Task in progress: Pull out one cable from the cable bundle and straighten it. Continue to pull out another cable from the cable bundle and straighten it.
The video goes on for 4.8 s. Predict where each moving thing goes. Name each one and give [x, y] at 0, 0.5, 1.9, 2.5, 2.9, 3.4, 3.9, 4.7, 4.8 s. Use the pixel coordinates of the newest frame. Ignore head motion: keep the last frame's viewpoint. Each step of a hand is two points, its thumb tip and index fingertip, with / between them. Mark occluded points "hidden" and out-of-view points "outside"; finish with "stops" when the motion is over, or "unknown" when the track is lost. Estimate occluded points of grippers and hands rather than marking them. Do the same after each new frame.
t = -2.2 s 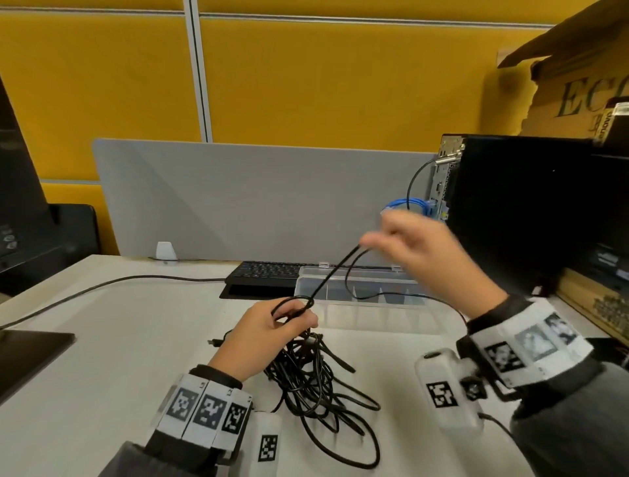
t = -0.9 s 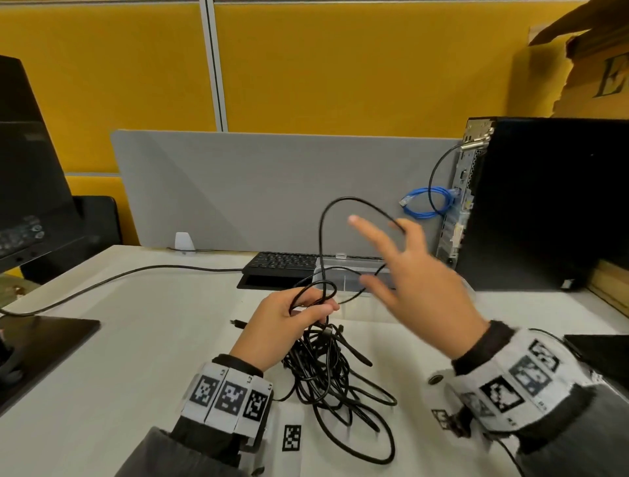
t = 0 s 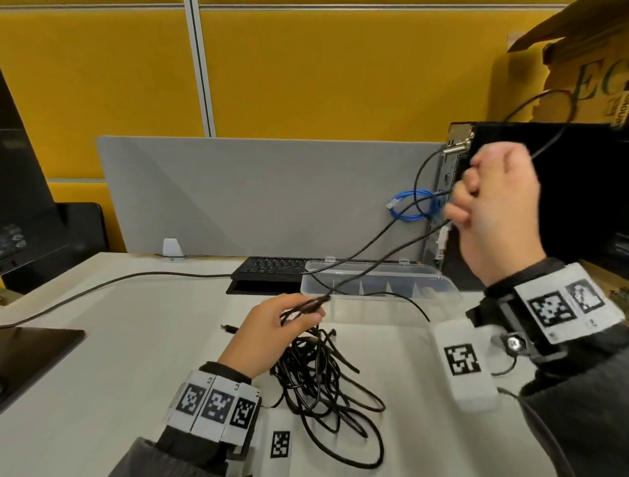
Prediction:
tangled bundle of black cables: [311, 372] [300, 374] [291, 374] [316, 373] [337, 383] [363, 337] [364, 332] [331, 294] [330, 294]
thin black cable: [454, 202] [400, 335] [171, 162] [189, 304] [151, 325] stops
left hand: [318, 309]/[326, 309] [314, 312]/[306, 289] [166, 190]/[161, 173] [205, 280]/[179, 252] [350, 350]/[339, 322] [350, 328]/[354, 317] [345, 319]/[352, 319] [298, 280]/[322, 304] [295, 277]/[322, 305]
right hand: [488, 151]/[477, 161] [433, 332]/[447, 316] [292, 372]/[268, 321] [339, 372]/[313, 327] [364, 351]/[337, 331] [386, 270]/[371, 265] [373, 268]/[366, 270] [363, 280]/[351, 291] [363, 275]/[349, 293]

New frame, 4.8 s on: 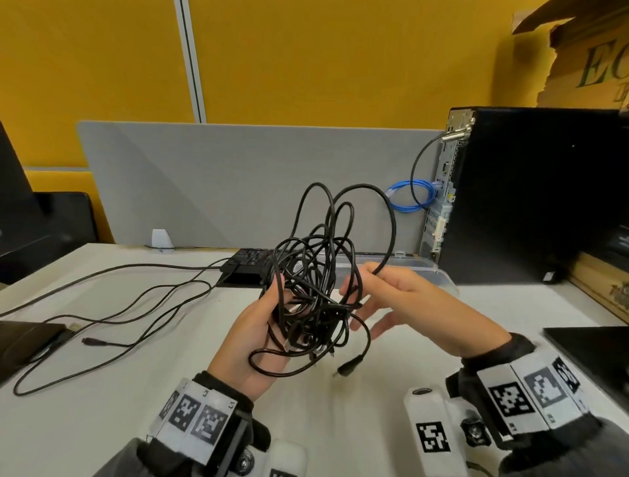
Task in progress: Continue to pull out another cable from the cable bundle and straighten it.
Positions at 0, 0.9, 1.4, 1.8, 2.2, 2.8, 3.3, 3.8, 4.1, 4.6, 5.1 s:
tangled bundle of black cables: [314, 290] [326, 314] [320, 312] [308, 295] [317, 305] [320, 338] [323, 348] [320, 361] [324, 352] [319, 344] [295, 297]
left hand: [278, 271]/[304, 303] [292, 276]/[318, 282] [294, 284]/[316, 278] [290, 289]/[288, 268] [320, 301]/[315, 275] [317, 324]/[316, 298] [329, 336]/[323, 305] [328, 355]/[323, 309] [330, 365]/[317, 306] [310, 353]/[309, 299] [293, 317]/[282, 263]
right hand: [351, 270]/[336, 289] [343, 320]/[335, 327] [342, 283]/[348, 288] [345, 288]/[355, 291] [338, 277]/[348, 286] [346, 270]/[342, 274] [374, 244]/[365, 249] [368, 252]/[367, 254] [391, 253]/[382, 254] [350, 314]/[362, 317] [331, 324]/[343, 325]

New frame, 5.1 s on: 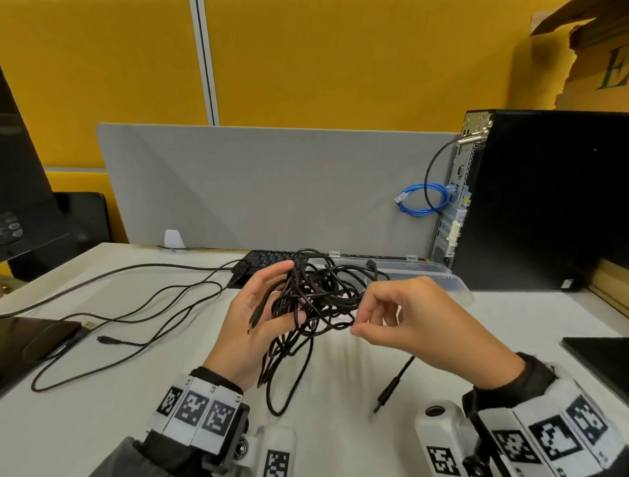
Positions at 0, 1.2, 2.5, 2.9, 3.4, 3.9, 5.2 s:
tangled bundle of black cables: [310, 300] [342, 354] [311, 319] [296, 311] [315, 319] [348, 324] [326, 339]
left hand: [307, 321]/[296, 265] [320, 331]/[321, 298] [289, 309]/[278, 292] [268, 297]/[259, 284] [286, 301]/[276, 291] [282, 317]/[284, 276] [301, 300]/[304, 303]
right hand: [346, 329]/[359, 330] [341, 327]/[346, 315] [481, 220]/[475, 223] [460, 233]/[461, 248] [396, 275]/[383, 258] [381, 273]/[370, 282] [371, 297]/[380, 282]

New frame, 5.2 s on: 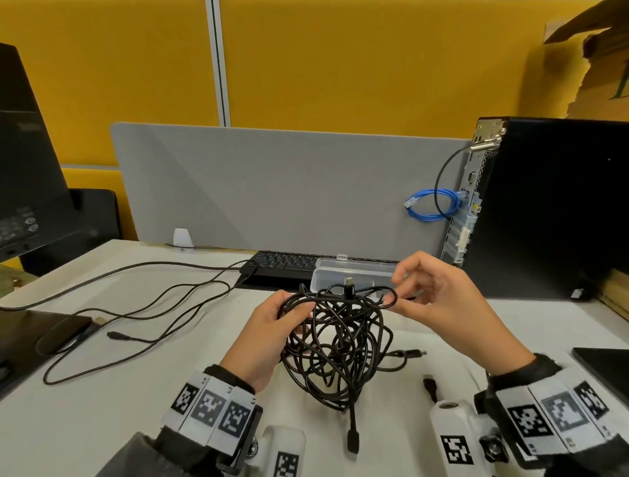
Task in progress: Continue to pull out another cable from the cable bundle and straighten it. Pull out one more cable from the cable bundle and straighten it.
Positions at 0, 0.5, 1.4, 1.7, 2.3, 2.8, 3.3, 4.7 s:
tangled bundle of black cables: [336, 342] [336, 348] [345, 334] [348, 343] [343, 349] [361, 355] [403, 347] [363, 390]
left hand: [311, 302]/[314, 305] [311, 307]/[320, 309] [297, 309]/[304, 295] [304, 318]/[315, 304] [306, 326]/[309, 302] [274, 292]/[281, 292] [222, 234]/[193, 263] [348, 134]/[357, 164]
right hand: [382, 301]/[392, 287] [367, 310]/[378, 298] [366, 315]/[373, 308] [368, 314]/[371, 316] [370, 330]/[376, 331] [394, 318]/[391, 328] [446, 320]/[445, 326] [299, 310]/[299, 317]

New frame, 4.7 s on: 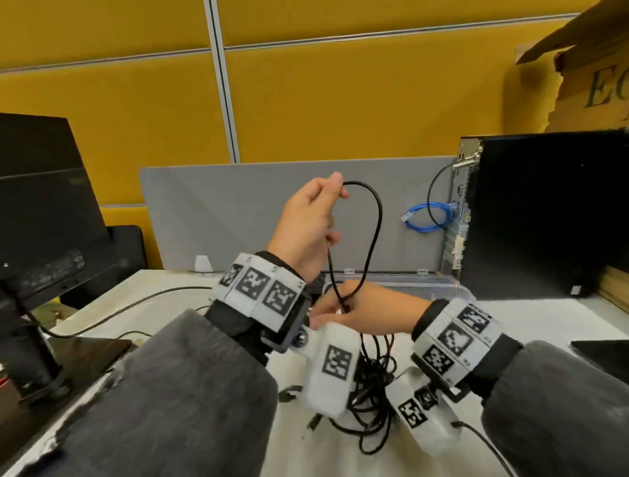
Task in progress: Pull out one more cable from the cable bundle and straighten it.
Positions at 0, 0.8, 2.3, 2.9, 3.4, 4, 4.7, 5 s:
tangled bundle of black cables: [370, 384] [357, 356] [356, 313] [333, 320] [339, 330] [345, 349] [312, 339] [300, 324]
left hand: [338, 173]/[347, 196] [341, 350]/[307, 358] [293, 279]/[278, 285] [306, 299]/[301, 274] [316, 310]/[315, 287] [333, 342]/[332, 320] [302, 316]/[294, 322] [288, 302]/[285, 304]
right hand: [310, 318]/[311, 325] [572, 187]/[538, 219] [386, 284]/[378, 280] [379, 307]/[363, 289] [365, 292]/[351, 290] [387, 267]/[387, 276] [445, 238]/[464, 265] [418, 263]/[397, 291]

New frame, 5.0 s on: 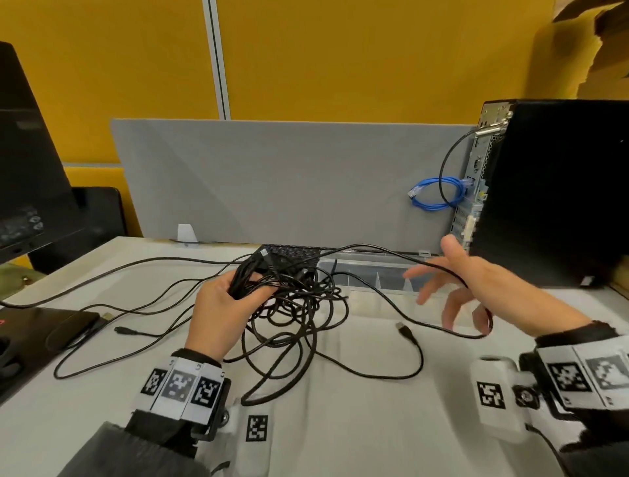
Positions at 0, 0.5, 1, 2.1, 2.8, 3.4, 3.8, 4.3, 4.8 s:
tangled bundle of black cables: [290, 307] [310, 309] [284, 302] [328, 343] [345, 331] [351, 314] [357, 315] [340, 333] [346, 345]
left hand: [277, 281]/[273, 283] [298, 295]/[299, 285] [274, 284]/[272, 277] [314, 310]/[320, 296] [304, 306]/[317, 280] [296, 290]/[305, 264] [296, 287]/[309, 268] [296, 288]/[307, 273] [298, 300]/[306, 278]
right hand: [433, 243]/[404, 275] [355, 281]/[346, 319] [520, 277]/[524, 272] [383, 268]/[369, 243] [376, 288]/[369, 299] [412, 275]/[401, 279] [422, 273]/[408, 273] [370, 292]/[355, 290] [347, 329]/[357, 327]

